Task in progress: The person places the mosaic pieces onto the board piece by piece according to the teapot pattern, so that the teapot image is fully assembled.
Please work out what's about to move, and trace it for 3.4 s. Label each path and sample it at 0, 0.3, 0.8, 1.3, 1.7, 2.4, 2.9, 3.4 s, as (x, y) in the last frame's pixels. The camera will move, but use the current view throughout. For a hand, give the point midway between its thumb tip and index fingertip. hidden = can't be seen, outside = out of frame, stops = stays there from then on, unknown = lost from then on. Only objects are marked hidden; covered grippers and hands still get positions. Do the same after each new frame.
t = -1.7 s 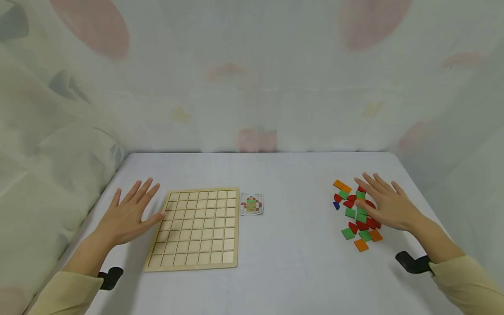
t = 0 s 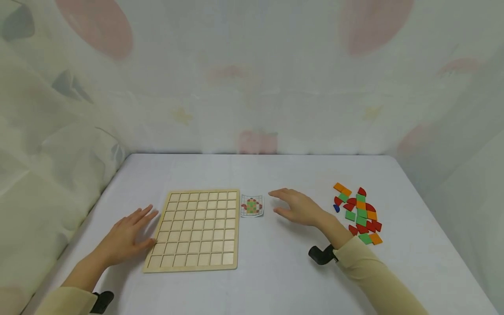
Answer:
wooden grid board: (196, 227) (196, 227) (196, 227) (201, 227) (204, 227) (221, 227) (236, 226) (252, 227)
teapot pattern card: (252, 206) (252, 206) (253, 205) (262, 205) (272, 203) (286, 203) (293, 203) (304, 202)
left hand: (150, 227) (153, 231) (154, 231) (159, 232) (162, 233) (179, 236) (192, 234) (209, 231)
right hand: (266, 204) (256, 208) (249, 217) (256, 216) (267, 216) (281, 215) (289, 216) (300, 215)

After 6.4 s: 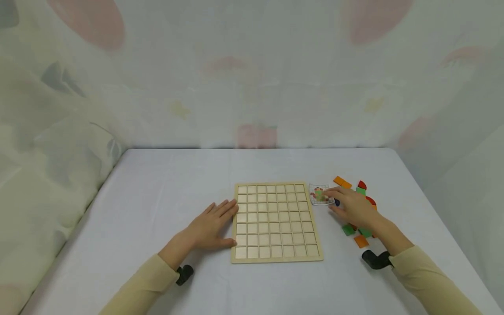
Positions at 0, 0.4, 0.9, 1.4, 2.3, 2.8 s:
blue semicircle tile: (337, 202) (337, 202) (337, 201) (338, 200) (342, 191) hidden
right hand: (322, 202) (335, 203) (334, 204) (335, 204) (339, 197) unknown

